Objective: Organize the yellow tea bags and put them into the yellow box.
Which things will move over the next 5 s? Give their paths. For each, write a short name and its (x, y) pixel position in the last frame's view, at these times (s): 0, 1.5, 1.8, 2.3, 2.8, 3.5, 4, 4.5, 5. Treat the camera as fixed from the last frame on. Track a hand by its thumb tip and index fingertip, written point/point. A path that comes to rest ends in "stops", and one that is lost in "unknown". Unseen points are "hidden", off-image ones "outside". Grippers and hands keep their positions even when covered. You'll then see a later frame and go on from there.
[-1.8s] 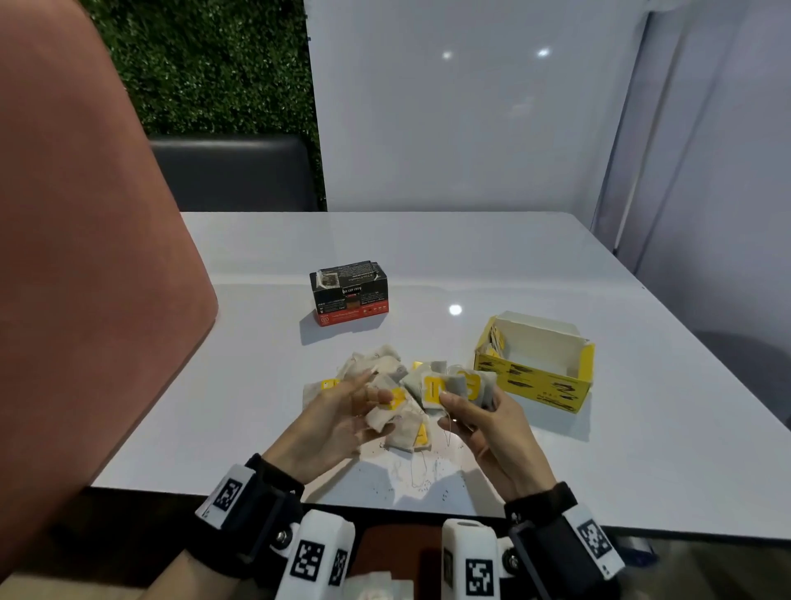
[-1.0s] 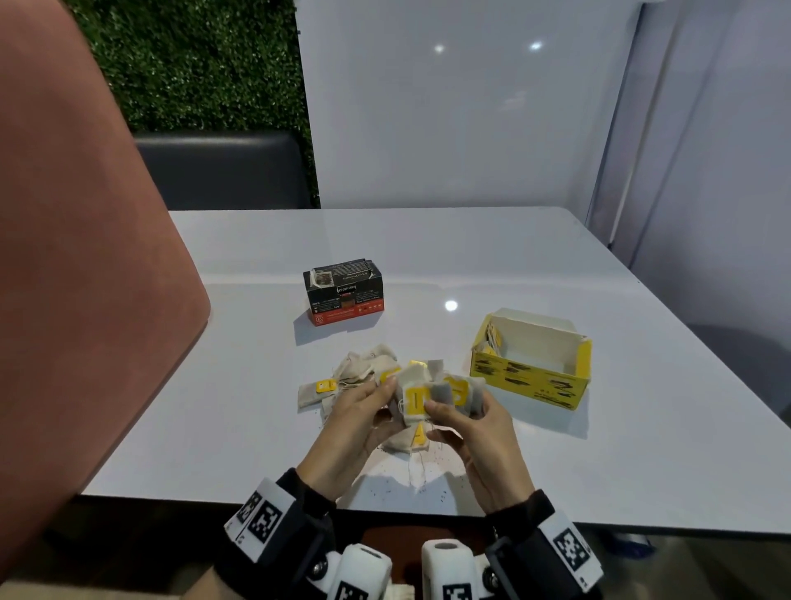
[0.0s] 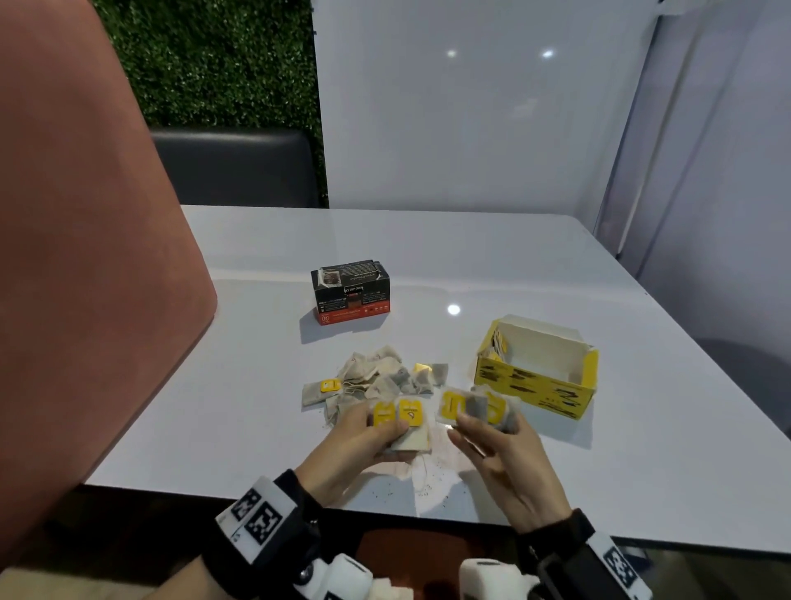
stack of yellow-tagged tea bags: (473, 407) (428, 416) (416, 429) (422, 433) (423, 437) (409, 437) (422, 422) (415, 431) (405, 432)
left hand: (407, 421)/(420, 434) (424, 414)/(434, 420) (390, 380)/(437, 407) (392, 378)/(451, 410) (409, 391)/(452, 415) (412, 424)/(430, 431) (429, 445)/(442, 430) (411, 432)/(413, 423) (427, 465)/(445, 435)
right hand: (458, 419)/(466, 398) (428, 427)/(437, 429) (429, 421)/(440, 423) (424, 423)/(439, 427) (435, 411)/(447, 413) (463, 420)/(450, 408) (439, 422)/(441, 410) (430, 447)/(429, 423) (425, 443)/(435, 417)

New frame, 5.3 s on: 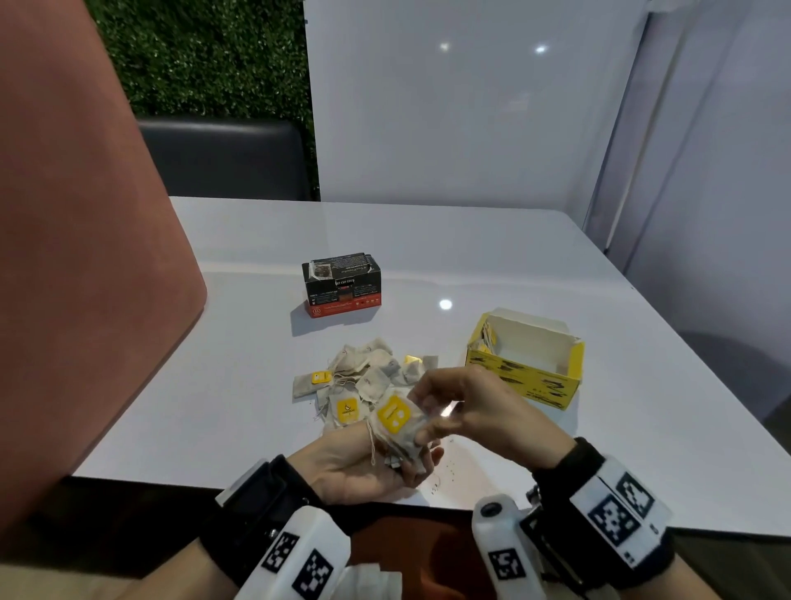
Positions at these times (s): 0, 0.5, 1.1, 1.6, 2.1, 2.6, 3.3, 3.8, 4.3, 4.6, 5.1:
stack of yellow-tagged tea bags: (399, 427) (405, 436) (400, 422) (401, 426) (410, 431) (405, 428) (463, 408) (507, 362) (504, 348) (502, 343) (492, 343)
left hand: (435, 436)/(445, 426) (415, 426)/(432, 425) (379, 370)/(435, 398) (388, 372)/(433, 400) (387, 369)/(444, 400) (405, 374)/(441, 399) (463, 427)/(430, 341) (510, 392)/(479, 307) (495, 338)/(464, 320) (463, 340)/(466, 345) (462, 342)/(464, 346)
right hand: (420, 427)/(410, 407) (414, 410)/(424, 397) (399, 402)/(417, 410) (405, 412)/(405, 408) (405, 441)/(398, 414) (410, 434)/(403, 414) (469, 429)/(449, 379) (512, 368)/(505, 359) (510, 356)/(499, 358) (510, 347)/(503, 344) (513, 356)/(494, 347)

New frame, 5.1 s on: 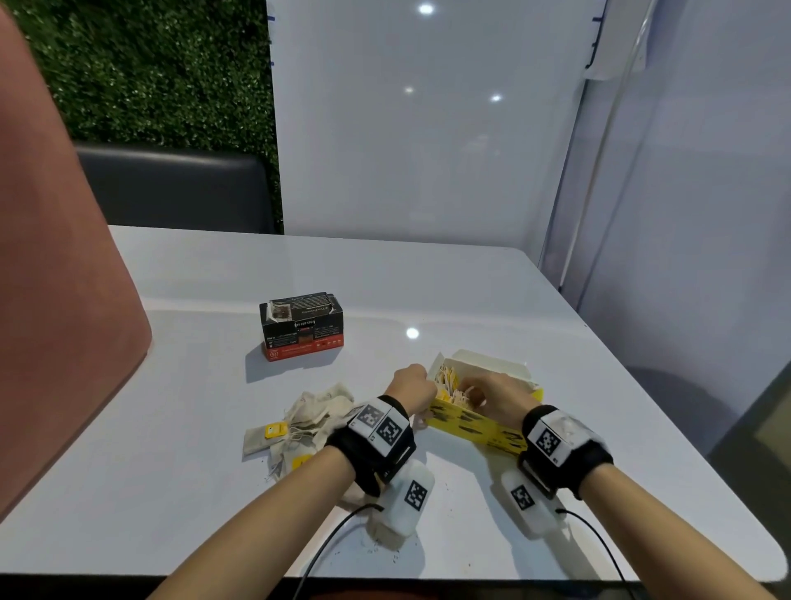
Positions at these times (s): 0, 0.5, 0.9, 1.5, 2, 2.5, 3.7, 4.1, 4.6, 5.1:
bunch of yellow-tagged tea bags: hidden hidden hidden (399, 424) (390, 408) (403, 407) (398, 416) (385, 382) (406, 379) (407, 389)
yellow-tagged tea bag: hidden hidden hidden (272, 449) (346, 386) (343, 380) (336, 390) (351, 401) (355, 418) (354, 411)
left hand: (426, 387)/(427, 391) (341, 382)/(355, 372) (330, 460)/(298, 408) (286, 447)/(260, 414) (354, 380)/(348, 377) (351, 370)/(352, 359) (333, 399)/(344, 356) (359, 392)/(364, 363) (336, 411)/(337, 398) (351, 411)/(361, 401)
right hand: (477, 401)/(458, 392) (492, 390)/(466, 377) (342, 474)/(364, 424) (388, 439)/(394, 415) (378, 410)/(384, 405) (393, 409)/(396, 402) (393, 425)/(383, 406) (375, 391)/(377, 383) (404, 388)/(400, 374) (403, 395)/(400, 381)

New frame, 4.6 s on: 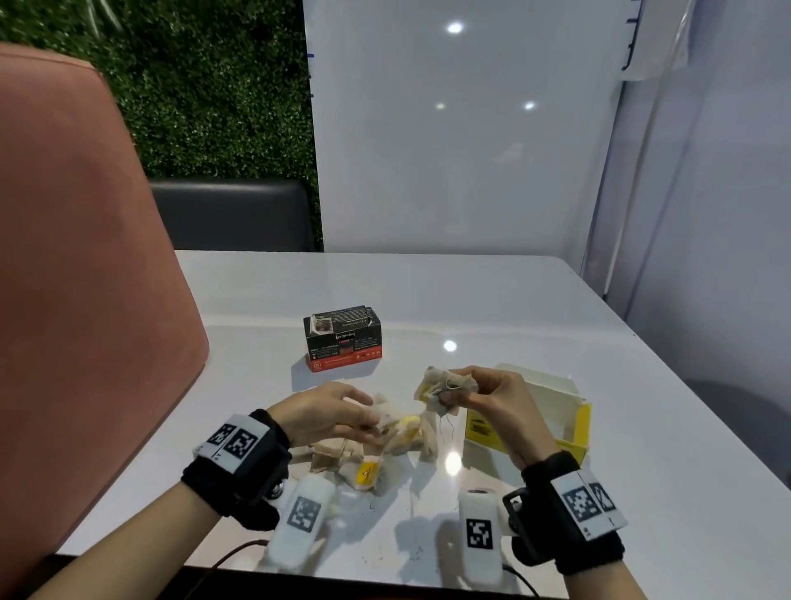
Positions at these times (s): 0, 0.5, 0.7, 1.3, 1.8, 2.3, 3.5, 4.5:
bunch of yellow-tagged tea bags: (444, 388) (445, 398) (412, 421) (443, 422) (447, 424) (455, 424) (409, 428) (409, 436)
left hand: (377, 419)/(377, 407) (392, 419)/(400, 409) (398, 428)/(404, 401) (383, 425)/(397, 398) (397, 430)/(407, 433) (403, 435)/(396, 442) (406, 442)/(393, 414) (394, 440)/(389, 422)
right hand: (442, 397)/(438, 384) (442, 404)/(438, 390) (416, 430)/(407, 411) (432, 420)/(422, 418) (430, 445)/(438, 408) (442, 428)/(442, 406) (417, 439)/(411, 437) (437, 447)/(438, 442)

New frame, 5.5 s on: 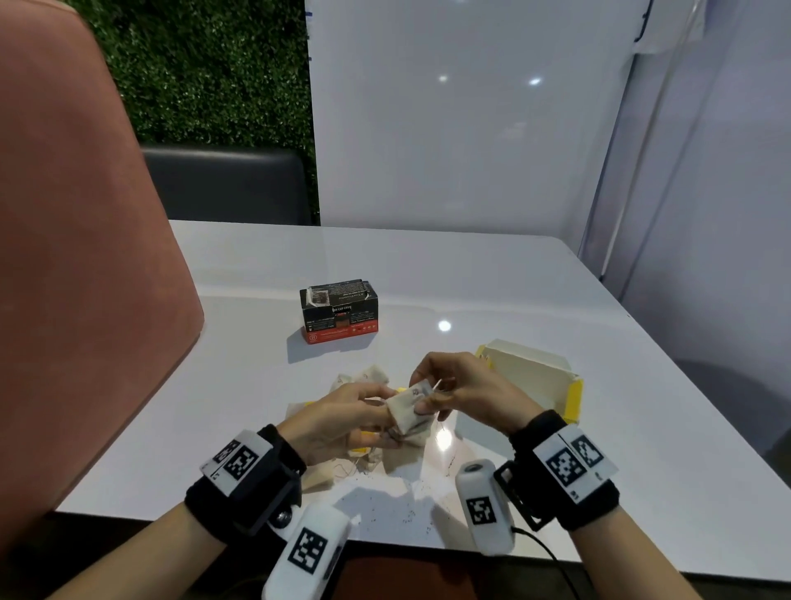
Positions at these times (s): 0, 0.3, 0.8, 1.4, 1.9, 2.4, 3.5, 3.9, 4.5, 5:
bunch of yellow-tagged tea bags: (410, 408) (410, 410) (406, 340) (401, 343) (408, 397) (386, 409) (344, 494) (360, 501) (389, 458) (394, 449)
yellow-tagged tea bag: hidden hidden (412, 421) (409, 382) hidden hidden (420, 460) (418, 463) (407, 447) (398, 432)
left hand: (401, 419)/(412, 406) (413, 404)/(410, 408) (401, 328)/(409, 318) (368, 352)/(414, 314) (391, 382)/(370, 356) (393, 418)/(410, 429) (344, 509)/(355, 516) (366, 519)/(380, 518) (391, 486)/(422, 462) (398, 484)/(434, 456)
right hand: (413, 410)/(411, 388) (403, 408)/(409, 392) (431, 335)/(393, 344) (444, 355)/(421, 373) (410, 394)/(408, 385) (425, 374)/(414, 379) (433, 462)/(417, 439) (425, 446)/(417, 445) (400, 473)/(388, 402) (397, 455)/(401, 402)

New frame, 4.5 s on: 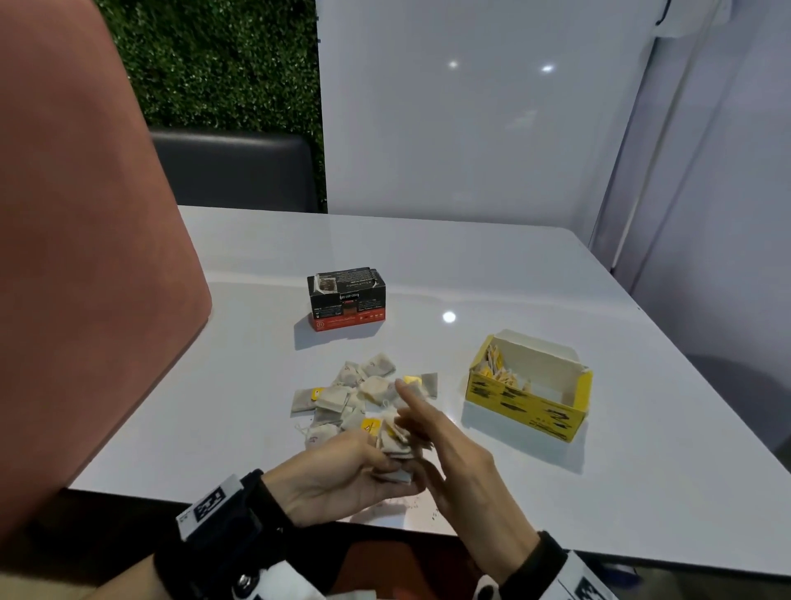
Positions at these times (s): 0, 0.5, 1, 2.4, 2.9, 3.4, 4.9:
bunch of yellow-tagged tea bags: (397, 445) (402, 437) (407, 439) (413, 434) (507, 395) (563, 364) (516, 366)
yellow-tagged tea bag: (415, 434) (406, 420) (428, 397) (415, 420) hidden hidden hidden
left hand: (398, 473)/(430, 450) (406, 471)/(442, 444) (412, 468)/(438, 446) (433, 448)/(446, 440) (489, 416)/(475, 326) (502, 359)/(463, 305) (481, 362)/(490, 362)
right hand: (408, 460)/(398, 389) (406, 442)/(410, 389) (433, 382)/(432, 355) (428, 431)/(427, 420) (490, 419)/(479, 380) (566, 371)/(543, 362) (519, 369)/(532, 369)

